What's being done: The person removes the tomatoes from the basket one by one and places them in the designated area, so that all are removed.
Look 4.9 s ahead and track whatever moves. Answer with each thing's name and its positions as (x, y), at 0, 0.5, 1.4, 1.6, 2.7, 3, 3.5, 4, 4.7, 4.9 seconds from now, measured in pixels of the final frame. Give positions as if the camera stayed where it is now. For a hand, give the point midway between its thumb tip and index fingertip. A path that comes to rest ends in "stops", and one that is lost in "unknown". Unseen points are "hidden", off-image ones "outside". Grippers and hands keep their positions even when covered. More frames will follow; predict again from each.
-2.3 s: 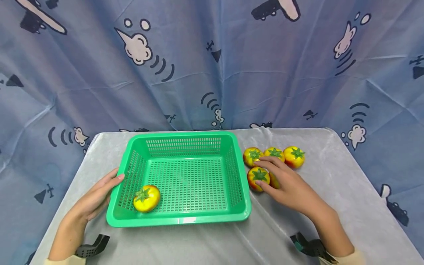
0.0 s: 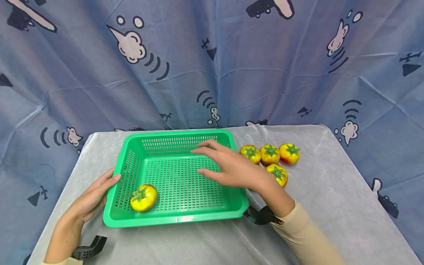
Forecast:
right hand: (202, 162) (189, 162) (163, 174) (158, 180) (151, 198) stops

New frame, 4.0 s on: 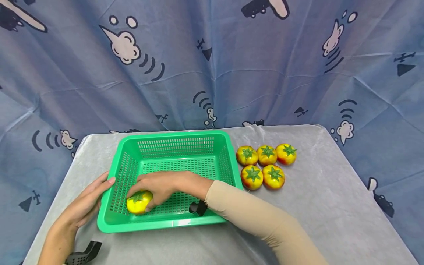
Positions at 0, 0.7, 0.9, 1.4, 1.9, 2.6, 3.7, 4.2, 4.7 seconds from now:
yellow tomato with green stem: (140, 202) (141, 200) (142, 199) (145, 191) (174, 178) (207, 171) (269, 155) (284, 156) (288, 155)
right hand: (145, 204) (146, 203) (147, 202) (151, 195) (177, 182) (210, 173) (271, 157) (285, 157) (290, 157)

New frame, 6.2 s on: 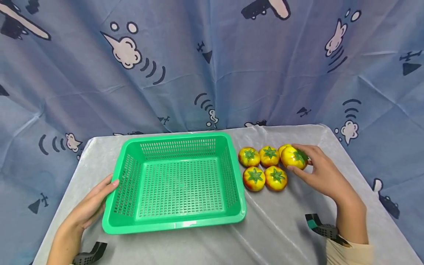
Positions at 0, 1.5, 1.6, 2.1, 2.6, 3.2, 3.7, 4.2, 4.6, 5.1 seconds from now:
yellow tomato with green stem: (294, 158) (292, 159) (291, 162) (296, 165) (303, 169) (299, 177) stops
right hand: (297, 157) (294, 158) (294, 160) (299, 166) (304, 169) (297, 176) (298, 175) stops

